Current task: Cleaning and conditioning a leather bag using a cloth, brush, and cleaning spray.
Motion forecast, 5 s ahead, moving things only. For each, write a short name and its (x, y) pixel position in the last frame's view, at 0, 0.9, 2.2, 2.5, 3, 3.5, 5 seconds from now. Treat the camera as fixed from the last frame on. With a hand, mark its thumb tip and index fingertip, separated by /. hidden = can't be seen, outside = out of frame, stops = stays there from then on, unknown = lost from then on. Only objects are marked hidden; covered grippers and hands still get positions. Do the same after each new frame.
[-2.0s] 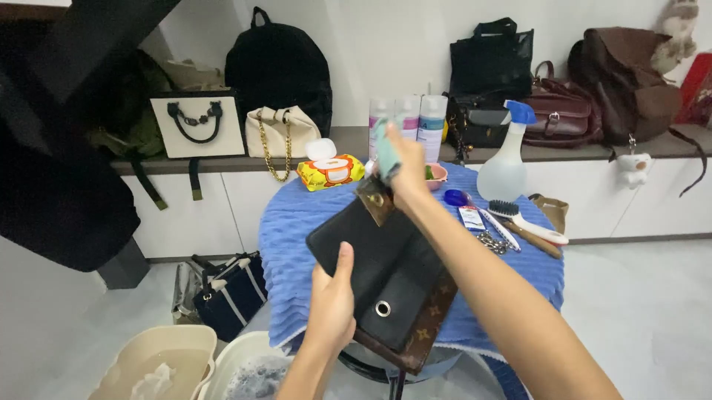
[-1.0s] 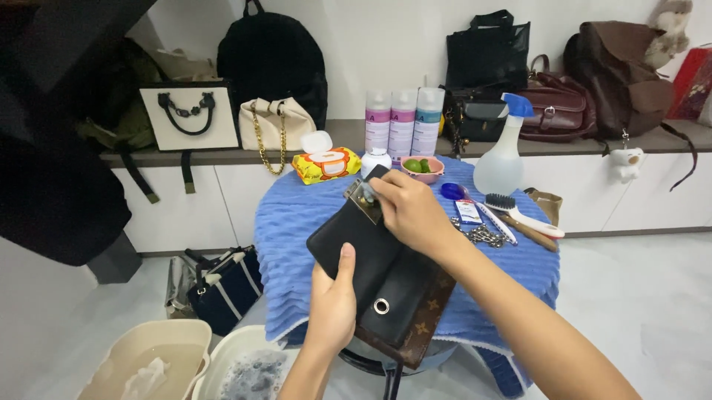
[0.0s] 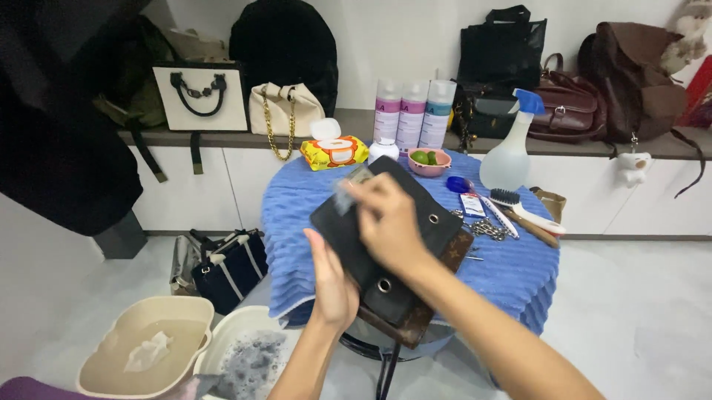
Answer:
black and brown leather handbag: (387, 256) (393, 247) (391, 241) (401, 256) (363, 183) (310, 176) (324, 192)
mint green polishing cloth: (345, 196) (401, 258) (394, 301) (431, 209) (428, 193) (422, 170) (422, 170)
left hand: (308, 232)/(343, 204) (335, 202)/(350, 215) (333, 220)/(338, 230) (339, 209)/(359, 218) (267, 117)/(311, 120) (213, 76)/(256, 91) (261, 159)/(272, 167)
right hand: (366, 205)/(340, 185) (415, 264)/(398, 264) (391, 297)/(392, 306) (437, 200)/(437, 209) (429, 153)/(433, 131) (358, 184)/(378, 145) (347, 214)/(339, 194)

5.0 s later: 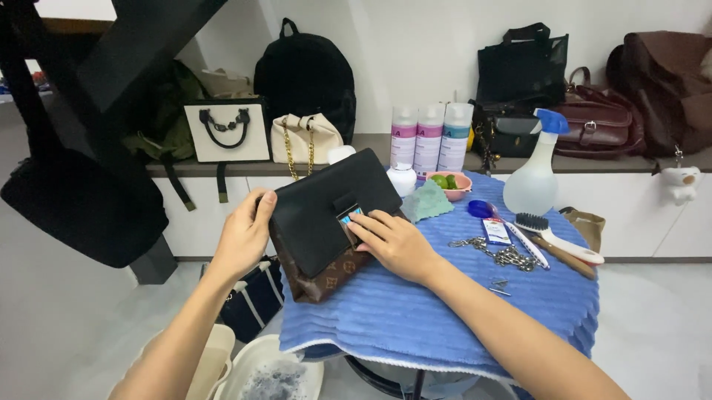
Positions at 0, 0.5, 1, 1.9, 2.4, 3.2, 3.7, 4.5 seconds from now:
black and brown leather handbag: (332, 222) (330, 231) (346, 217) (371, 208) (385, 206) (378, 208) (352, 234) (369, 244)
left hand: (269, 192)/(281, 198) (285, 202)/(279, 202) (314, 161)/(295, 161) (386, 156)/(340, 135) (408, 146)/(367, 150) (385, 213)/(340, 144) (330, 226)/(298, 198) (321, 246)/(304, 215)
right hand: (356, 244)/(347, 224) (378, 230)/(356, 216) (383, 216)/(372, 202) (399, 211)/(386, 189) (396, 226)/(398, 181) (396, 225)/(391, 191) (382, 235)/(373, 211) (399, 194)/(400, 198)

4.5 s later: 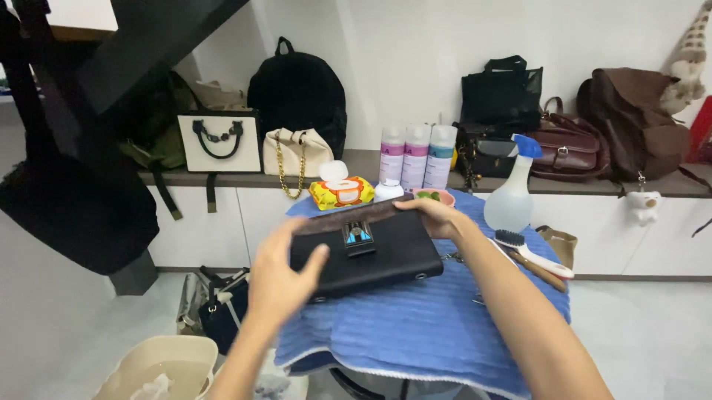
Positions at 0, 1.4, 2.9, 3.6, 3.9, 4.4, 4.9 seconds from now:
black and brown leather handbag: (365, 249) (340, 240) (341, 237) (346, 235) (349, 230) (354, 245) (351, 251)
spray bottle with blue trigger: (510, 197) (526, 164) (521, 175) (506, 199) stops
purple and white toothbrush: (507, 251) (507, 251) (507, 251) (507, 251) (500, 248) (491, 243) (334, 260)
left hand: (323, 248)/(307, 219) (298, 209)/(286, 206) (299, 206)/(310, 218) (305, 198)/(316, 213) (306, 198)/(312, 209) (302, 216)/(318, 230) (178, 363)/(176, 355)
right hand: (392, 203)/(393, 207) (467, 125)/(468, 105) (524, 114)/(533, 120) (492, 165)/(532, 158) (488, 239)/(509, 237) (502, 254)/(516, 257) (361, 306)/(352, 288)

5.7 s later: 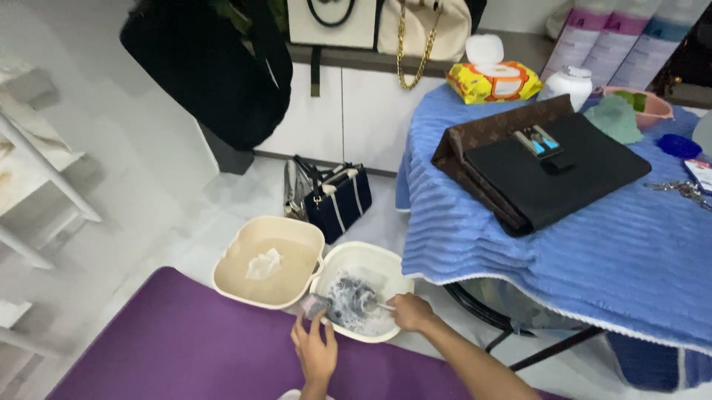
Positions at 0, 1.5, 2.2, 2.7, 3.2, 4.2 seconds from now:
purple and white toothbrush: (380, 304) (591, 211) (587, 195) (632, 209) (597, 226) outside
gray and pink washcloth: (316, 306) (389, 373) stops
left hand: (327, 324)/(325, 310) (633, 229)/(568, 120) (588, 236)/(537, 135) (591, 236)/(538, 137) (595, 237)/(541, 137) (305, 313)/(300, 295)
right hand: (394, 315)/(386, 312) (711, 267)/(665, 233) outside/(671, 254) outside outside outside

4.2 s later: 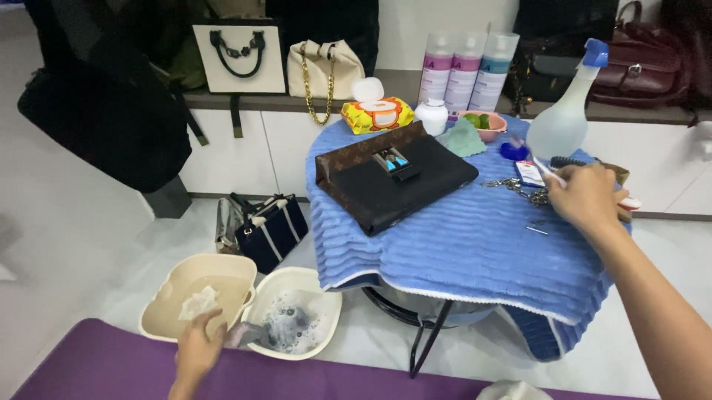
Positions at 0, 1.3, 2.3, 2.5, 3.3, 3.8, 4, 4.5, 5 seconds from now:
purple and white toothbrush: (545, 169) (561, 191) stops
gray and pink washcloth: (246, 334) (241, 310) (229, 260) (221, 253) (367, 164) (352, 181) (365, 151) (351, 183) (394, 198)
left hand: (223, 325)/(220, 310) (244, 307)/(244, 304) (254, 290)/(255, 271) (253, 279)/(247, 276) (353, 193)/(352, 172) (349, 195)/(347, 182) (348, 195)/(343, 173) (336, 198)/(345, 177) (330, 202)/(345, 179)
right hand: (547, 176)/(552, 178) (329, 331)/(327, 342) (254, 280)/(269, 264) (250, 268)/(252, 273) (381, 166)/(368, 128) (358, 190)/(344, 182) (376, 159)/(358, 144) (359, 189)/(340, 187) (408, 208)/(382, 209)

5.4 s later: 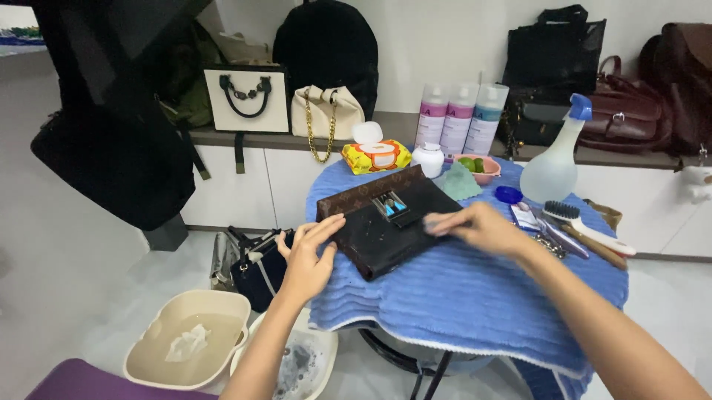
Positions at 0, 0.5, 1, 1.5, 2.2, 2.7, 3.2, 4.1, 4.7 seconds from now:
gray and pink washcloth: (434, 224) (433, 211) (434, 218) (429, 224) (458, 213) (255, 333) (239, 372) stops
left hand: (332, 243)/(345, 220) (327, 242)/(346, 224) (328, 241)/(345, 221) (331, 244)/(345, 221) (326, 251)/(336, 226) (228, 348)/(242, 301) (225, 367)/(228, 363) (227, 384)/(232, 366) (221, 368)/(225, 373)
right hand: (448, 236)/(428, 233) (435, 215)/(420, 211) (439, 224)/(420, 217) (448, 234)/(424, 232) (478, 221)/(461, 221) (263, 329)/(259, 315) (251, 364)/(251, 359) (260, 356)/(268, 353) (271, 358)/(256, 364)

